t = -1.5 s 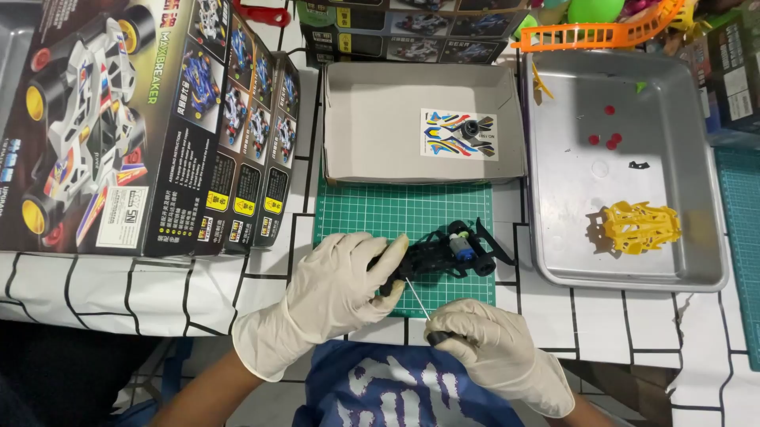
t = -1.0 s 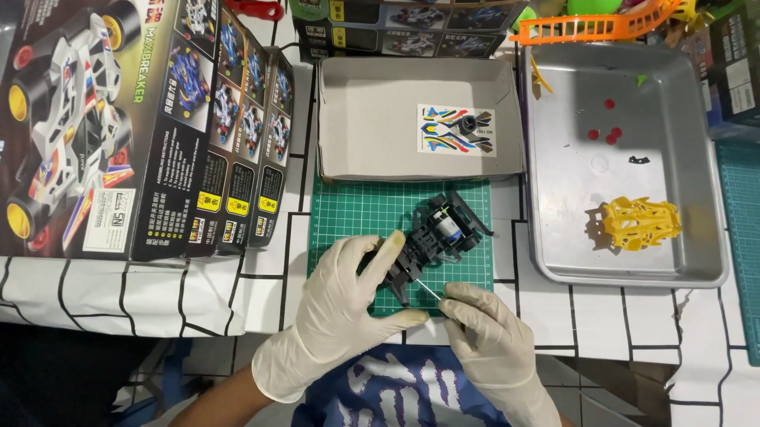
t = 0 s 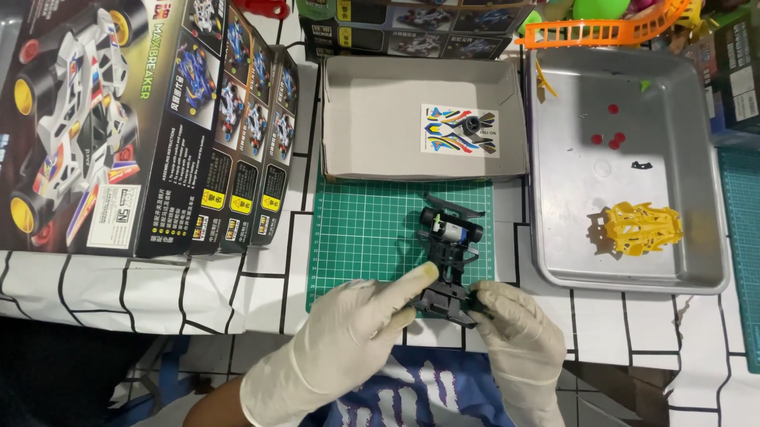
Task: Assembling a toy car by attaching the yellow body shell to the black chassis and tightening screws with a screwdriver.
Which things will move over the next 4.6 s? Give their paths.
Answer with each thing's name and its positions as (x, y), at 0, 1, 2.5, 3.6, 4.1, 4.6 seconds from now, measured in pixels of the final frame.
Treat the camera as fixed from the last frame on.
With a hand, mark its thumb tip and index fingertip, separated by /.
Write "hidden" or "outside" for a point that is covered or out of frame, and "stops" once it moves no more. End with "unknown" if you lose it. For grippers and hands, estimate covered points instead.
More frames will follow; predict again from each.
black toy car chassis: (448, 259) (455, 252) (472, 282) (385, 292) (384, 293) (397, 292)
black wheel with metal axle: (474, 301) (475, 302) hidden (359, 297) (344, 278) (360, 296)
black wheel: (471, 123) (471, 123) (471, 123) (471, 123) (464, 153) (426, 245)
left hand: (405, 307)/(432, 266) (442, 299)/(400, 252) (474, 333)/(433, 338) (359, 302)/(365, 242) (332, 276)/(398, 252) (348, 294)/(396, 259)
right hand: (471, 327)/(484, 292) (467, 312)/(478, 304) (473, 324)/(459, 303) (492, 141)/(487, 148) (454, 168)/(459, 147) (430, 255)/(418, 258)

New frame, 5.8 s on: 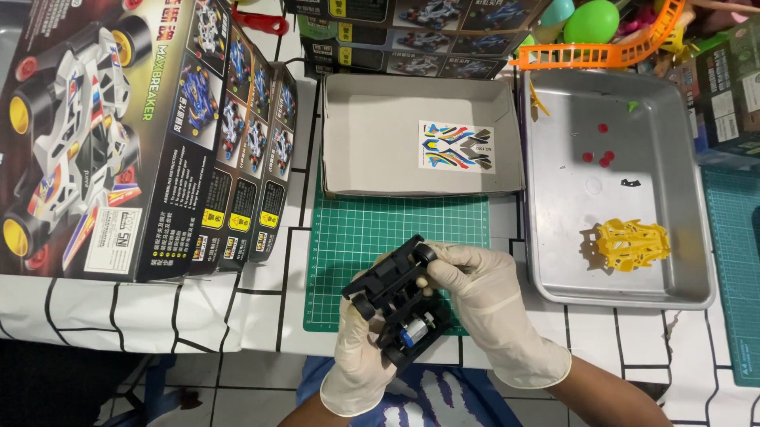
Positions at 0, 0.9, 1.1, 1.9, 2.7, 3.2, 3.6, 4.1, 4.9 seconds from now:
black toy car chassis: (399, 304) (398, 303) (396, 303) (399, 307) (391, 279) (382, 284) (393, 280) (412, 281) (416, 280)
black wheel with metal axle: (363, 307) (366, 309) (364, 308) (369, 317) hidden hidden hidden (378, 312) (381, 312)
black wheel: (425, 254) (425, 253) (424, 255) (428, 262) hidden hidden hidden (378, 254) (376, 256)
small black body clip: (629, 183) (629, 183) (629, 183) (629, 183) (629, 183) (629, 183) (629, 183) (649, 174) hidden
left hand: (357, 310)/(390, 268) (357, 310)/(390, 266) (358, 307)/(380, 270) (367, 319)/(406, 308) (378, 292)/(399, 280) (372, 297)/(392, 290) (380, 293)/(381, 258) (391, 310)/(350, 249) (397, 318)/(370, 241)
right hand: (428, 264)/(418, 257) (426, 266)/(422, 264) (428, 268)/(424, 267) (431, 278)/(427, 263) (383, 313)/(385, 242) (378, 304)/(372, 249) (394, 356)/(402, 234) (650, 182)/(635, 170) (549, 104)/(556, 116)

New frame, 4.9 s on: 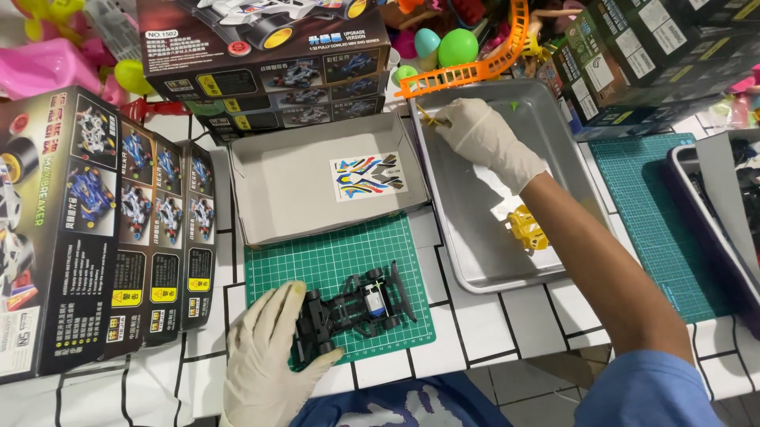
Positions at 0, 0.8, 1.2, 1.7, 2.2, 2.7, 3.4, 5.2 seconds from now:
yellow car body shell: (528, 228) (523, 206) (349, 282) (303, 268) (290, 294) (320, 313) (318, 323) (342, 348)
yellow rear spoiler: (430, 119) hidden hidden (380, 280) (365, 271) (375, 275) (369, 275) (366, 300)
left hand: (344, 351)/(300, 284) (355, 347)/(312, 271) (289, 297)/(329, 269) (315, 282)/(309, 252) (316, 297)/(299, 292) (350, 310)/(332, 268) (346, 313)/(333, 295) (352, 336)/(346, 323)
right hand: (438, 125)/(448, 133) (537, 194)/(527, 197) (376, 255)/(362, 259) (419, 250)/(421, 255) (364, 286)/(359, 255) (375, 281)/(371, 261) (369, 285)/(371, 286) (363, 309)/(370, 298)

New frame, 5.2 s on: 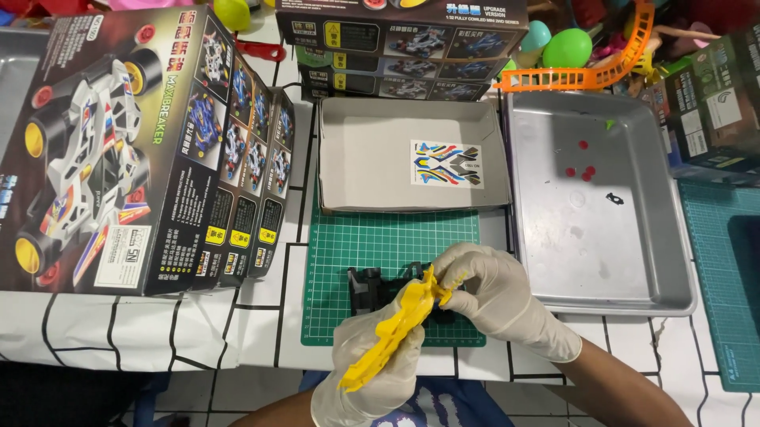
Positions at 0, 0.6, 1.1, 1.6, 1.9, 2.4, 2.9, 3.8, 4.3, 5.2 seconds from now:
black toy car chassis: (389, 288) (389, 288) (389, 288) (389, 288) (389, 288) (419, 298) (416, 298) (415, 294) (378, 300) (394, 294)
yellow car body shell: (392, 331) (393, 343) (399, 338) (462, 316) (570, 243) (558, 247) (558, 247) (569, 246) (424, 285) (424, 287)
yellow rear spoiler: (443, 292) (456, 307) (461, 299) (548, 294) (619, 241) (602, 247) (602, 247) (523, 257) (469, 265) (462, 278)
left hand: (408, 323)/(402, 308) (423, 344)/(411, 316) (391, 313)/(423, 296) (434, 405)/(412, 287) (415, 350)/(392, 276) (402, 334)/(385, 263) (395, 332)/(375, 262) (381, 340)/(360, 262) (393, 342)/(371, 258) (412, 323)/(401, 251)
right hand: (439, 300)/(445, 291) (453, 328)/(427, 269) (455, 325)/(429, 294) (541, 318)/(524, 258) (614, 245)/(613, 247) (601, 177)/(596, 164) (590, 173)/(584, 172) (593, 268)/(585, 220) (457, 291)/(436, 269) (464, 274)/(460, 248)

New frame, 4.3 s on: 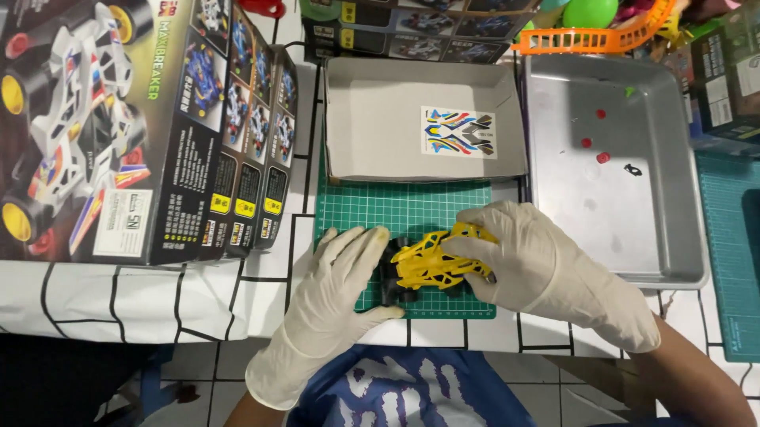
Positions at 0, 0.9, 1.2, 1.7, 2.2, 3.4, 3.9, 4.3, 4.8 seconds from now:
black toy car chassis: (394, 275) (410, 269) (421, 272) (468, 271) (436, 276) (459, 266) (459, 290) (450, 298) (444, 314)
yellow car body shell: (437, 260) (435, 262) (426, 260) (447, 284) (415, 293) (434, 301) (437, 313) (434, 319) (439, 336)
yellow rear spoiler: (484, 240) (476, 254) (469, 247) (450, 299) (435, 304) (458, 308) (460, 325) (452, 331) (450, 352)
left hand: (405, 318)/(384, 233) (424, 298)/(414, 225) (424, 289)/(407, 232) (455, 303)/(431, 238) (430, 297)/(424, 253) (434, 255)/(424, 221) (441, 291)/(438, 232) (451, 313)/(433, 243) (461, 333)/(432, 255)
right hand: (472, 266)/(453, 244) (479, 249)/(477, 222) (461, 259)/(477, 235) (459, 300)/(475, 237) (646, 169)/(640, 170) (493, 286)/(480, 282) (486, 311)/(470, 269) (475, 326)/(458, 286) (468, 344)/(457, 301)

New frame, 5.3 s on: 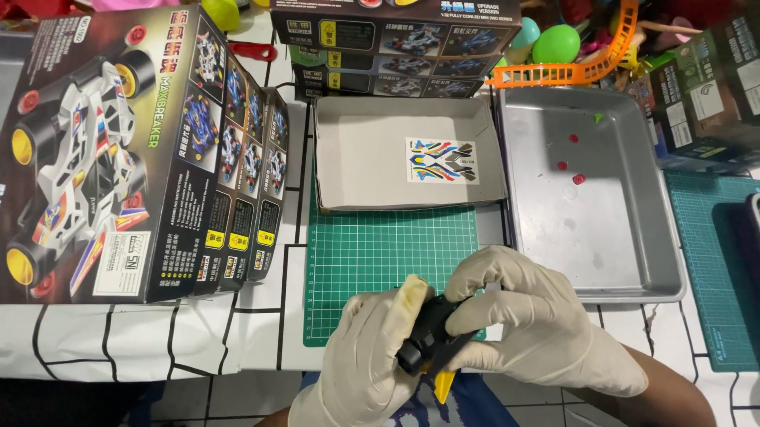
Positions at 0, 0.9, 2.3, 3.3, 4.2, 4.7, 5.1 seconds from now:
black toy car chassis: (432, 337) (392, 291) (392, 288) (390, 284) (404, 272) stops
yellow car body shell: (414, 326) (399, 289) (395, 284) (396, 282) (409, 270) stops
yellow rear spoiler: (444, 383) (392, 244) hidden hidden hidden hidden hidden
red guide roller: (579, 178) hidden (435, 263) (434, 257) (441, 234) stops
red guide roller: (577, 180) (577, 180) (577, 180) (577, 180) (499, 251) (449, 296) (446, 293)
left hand: (440, 335)/(413, 284) (396, 282)/(361, 243) (411, 321)/(386, 249) (411, 321)/(381, 247) (416, 303)/(388, 240) stops
right hand: (447, 365)/(451, 333) (582, 181)/(576, 178) (436, 268)/(439, 258) (491, 287)/(499, 280) (554, 226)/(540, 222) (447, 307)/(456, 299) (444, 303)/(452, 293)

